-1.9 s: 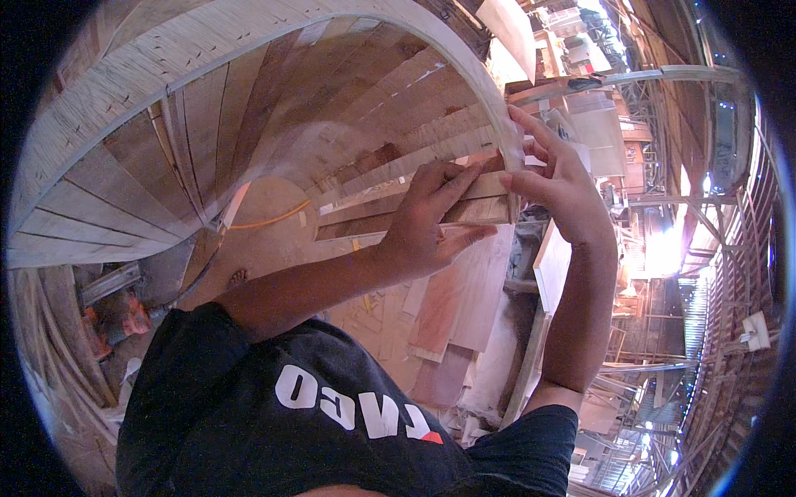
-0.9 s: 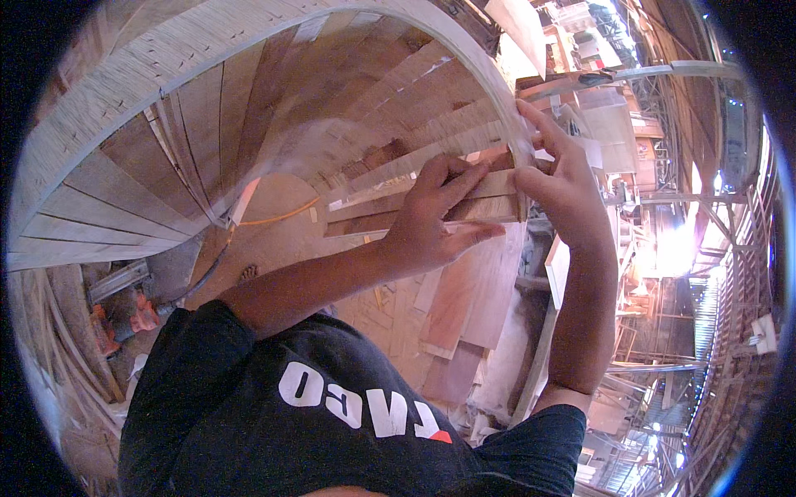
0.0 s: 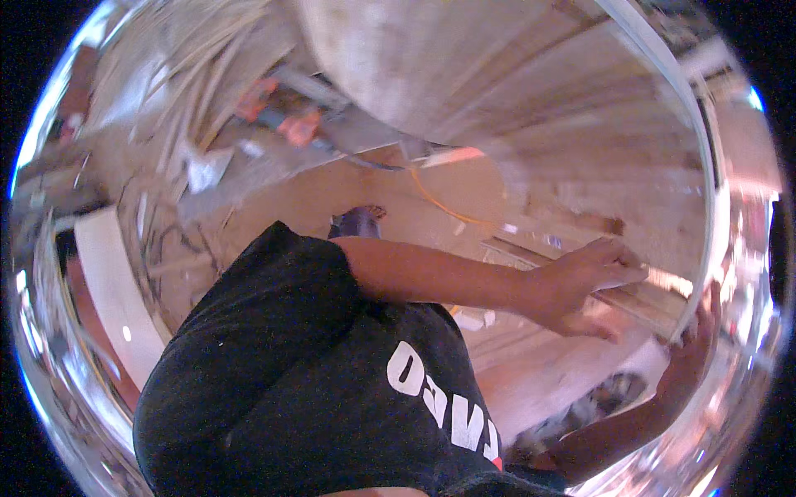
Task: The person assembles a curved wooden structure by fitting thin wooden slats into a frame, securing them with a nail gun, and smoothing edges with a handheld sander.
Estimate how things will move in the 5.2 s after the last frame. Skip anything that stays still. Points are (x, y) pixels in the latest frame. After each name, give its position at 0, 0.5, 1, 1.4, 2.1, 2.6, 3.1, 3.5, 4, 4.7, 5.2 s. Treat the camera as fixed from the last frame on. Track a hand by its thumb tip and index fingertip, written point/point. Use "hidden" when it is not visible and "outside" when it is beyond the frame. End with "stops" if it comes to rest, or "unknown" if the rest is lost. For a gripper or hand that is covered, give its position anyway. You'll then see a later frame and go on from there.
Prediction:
orange pneumatic nail gun: (280, 109) (280, 109) (265, 106) (270, 101) (551, 410) (710, 386) (720, 364) (721, 366) (716, 364) (709, 372) (580, 375)
left hand: (605, 336)/(640, 269) (305, 254)/(302, 249) (220, 232)/(218, 232) (217, 209)/(217, 208) (464, 264)/(490, 220) (559, 293)/(592, 254) (565, 288)/(596, 251) (563, 287)/(591, 256) (562, 285)/(592, 253) (563, 285)/(591, 253) (539, 271)/(564, 242)
right hand: (702, 314)/(706, 287) (455, 273)/(455, 279) (277, 135)/(280, 113) (275, 142)/(294, 93) (535, 410)/(552, 403) (701, 408)/(710, 395) (702, 383)/(705, 382) (697, 393)/(707, 391) (692, 396)/(704, 379) (692, 392)/(703, 379) (564, 369)/(569, 365)

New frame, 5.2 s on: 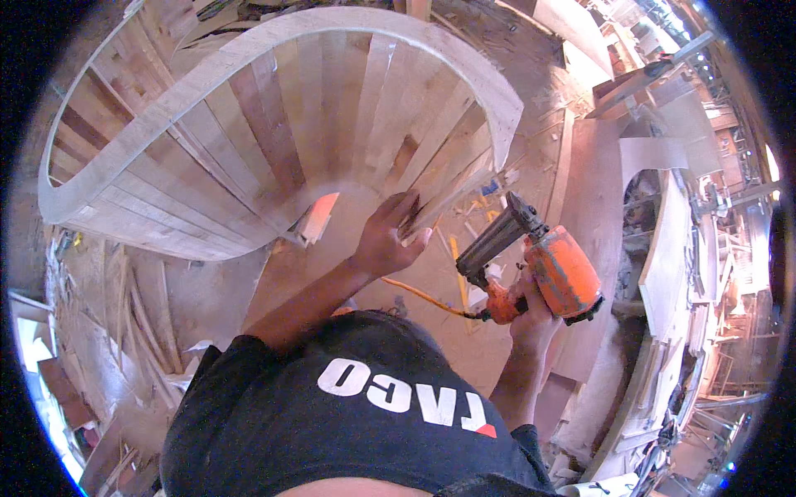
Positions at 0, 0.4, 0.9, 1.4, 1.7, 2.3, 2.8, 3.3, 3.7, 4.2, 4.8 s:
orange pneumatic nail gun: (537, 267) (526, 285) (479, 269) (448, 272) (414, 269) (405, 273) (406, 273) (403, 276) stops
left hand: (427, 232)/(419, 194) (372, 244)/(375, 243) (394, 240)/(396, 227) (396, 241)/(404, 230) (395, 236)/(403, 232) (397, 241)/(399, 237) stops
right hand: (523, 275)/(528, 266) (516, 291)/(521, 298) (483, 248)/(486, 245) (433, 256)/(440, 252) (389, 260)/(406, 248) (389, 259)/(402, 246) (391, 260)/(405, 246) (391, 261)/(402, 249) (393, 261)/(401, 253) (393, 261)/(398, 256) (397, 265)/(397, 258)

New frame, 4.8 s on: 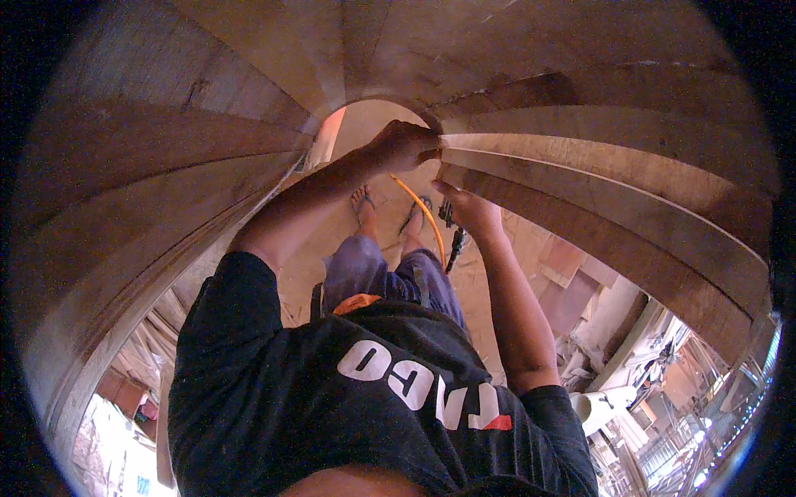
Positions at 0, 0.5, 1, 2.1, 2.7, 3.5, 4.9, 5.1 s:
orange pneumatic nail gun: (450, 207) (450, 207) (450, 206) (454, 206) (466, 207) (471, 229) (410, 165) (410, 167)
left hand: (441, 155)/(439, 149) (438, 153)/(440, 144) (440, 153)/(441, 145) (442, 150)/(443, 144) (427, 157)/(433, 140) (363, 264)/(355, 252) (330, 308)/(314, 295) (330, 307)/(314, 293)
right hand: (443, 188)/(440, 179) (438, 189)/(444, 176) (440, 183)/(446, 174) (443, 184)/(448, 170) (465, 197)/(470, 189) (468, 236)/(487, 224) (424, 157)/(411, 168) (423, 160)/(408, 168)

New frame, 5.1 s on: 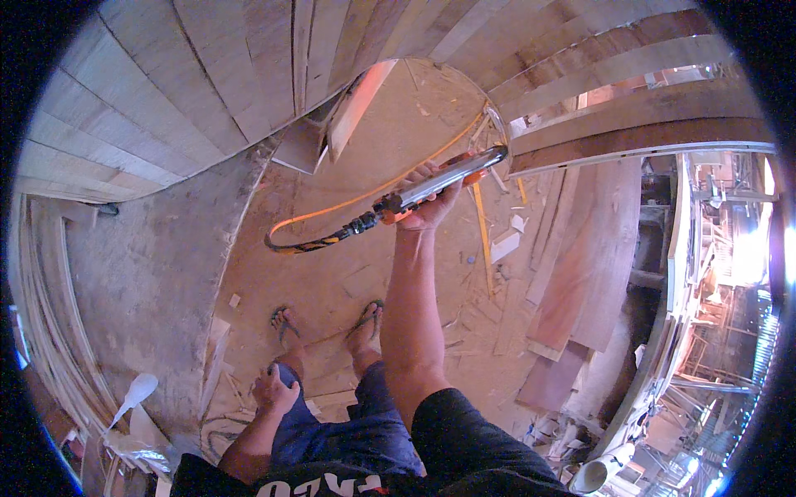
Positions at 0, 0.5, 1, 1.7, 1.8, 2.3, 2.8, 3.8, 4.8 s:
orange pneumatic nail gun: (443, 183) (444, 181) (442, 185) (442, 186) (443, 186) (438, 198) (540, 307) (628, 293) (653, 214)
right hand: (462, 173)/(440, 185) (464, 171)/(444, 187) (461, 181)/(441, 181) (463, 183)/(440, 185) (459, 180)/(439, 183) (472, 203)/(454, 203) (552, 298)/(546, 296) (620, 300)/(628, 291) (644, 224)/(635, 203)

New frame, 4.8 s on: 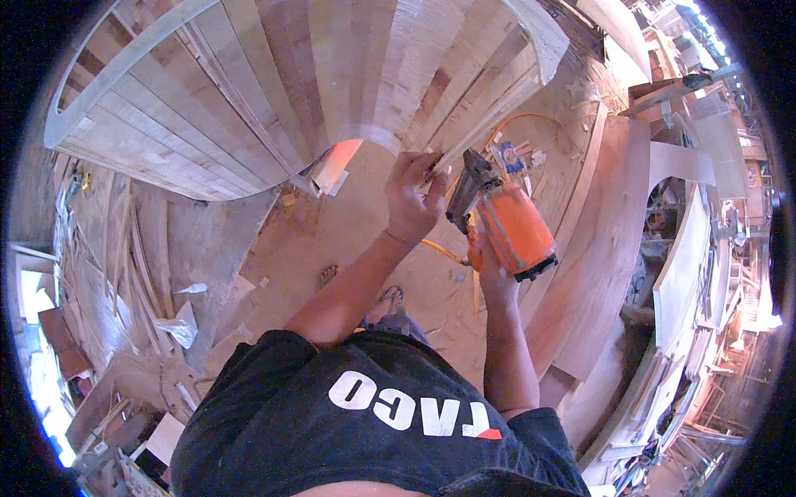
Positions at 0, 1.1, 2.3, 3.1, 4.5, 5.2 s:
orange pneumatic nail gun: (500, 224) (508, 217) (506, 229) (515, 256) (545, 206) (553, 213)
left hand: (443, 172)/(439, 155) (440, 177)/(437, 160) (445, 183)/(441, 163) (438, 176)/(433, 147) (462, 153)/(455, 128) (466, 155)/(462, 135)
right hand: (483, 230)/(482, 216) (488, 226)/(488, 212) (488, 230)/(490, 220) (501, 260)/(493, 274) (523, 212)/(520, 203) (530, 216)/(528, 207)

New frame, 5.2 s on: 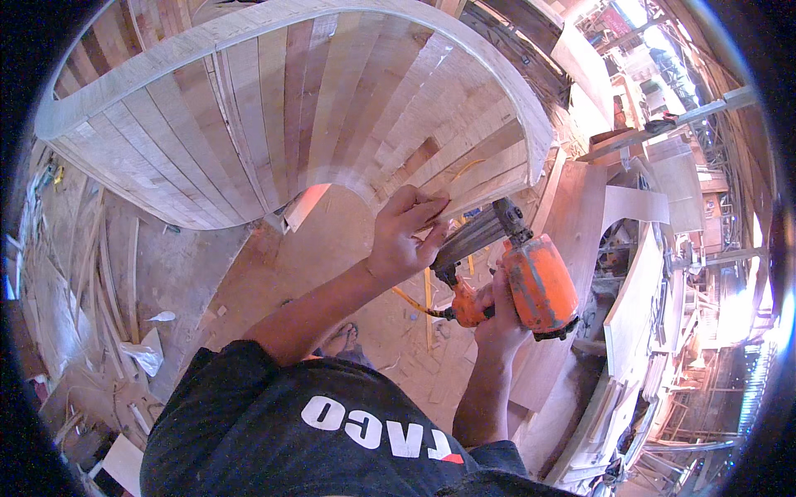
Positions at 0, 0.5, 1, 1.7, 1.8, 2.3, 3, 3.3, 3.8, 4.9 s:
orange pneumatic nail gun: (517, 273) (506, 282) (424, 288) (414, 283) (415, 284) (417, 282) (425, 290) (444, 317) (434, 329) (175, 256)
left hand: (446, 220)/(445, 201) (431, 237)/(425, 206) (393, 250)/(385, 234) (384, 247)/(382, 236) (385, 247)/(383, 237) (384, 248)/(384, 237) (383, 251)/(382, 237) (397, 247)/(392, 222) (383, 254)/(383, 222) (227, 416)/(224, 413)
right hand: (497, 276)/(496, 268) (488, 285)/(487, 278) (416, 286)/(417, 292) (402, 282)/(407, 283) (406, 282)/(405, 285) (408, 282)/(406, 284) (417, 290)/(416, 296) (432, 323)/(443, 315) (425, 334)/(434, 325) (188, 283)/(172, 247)

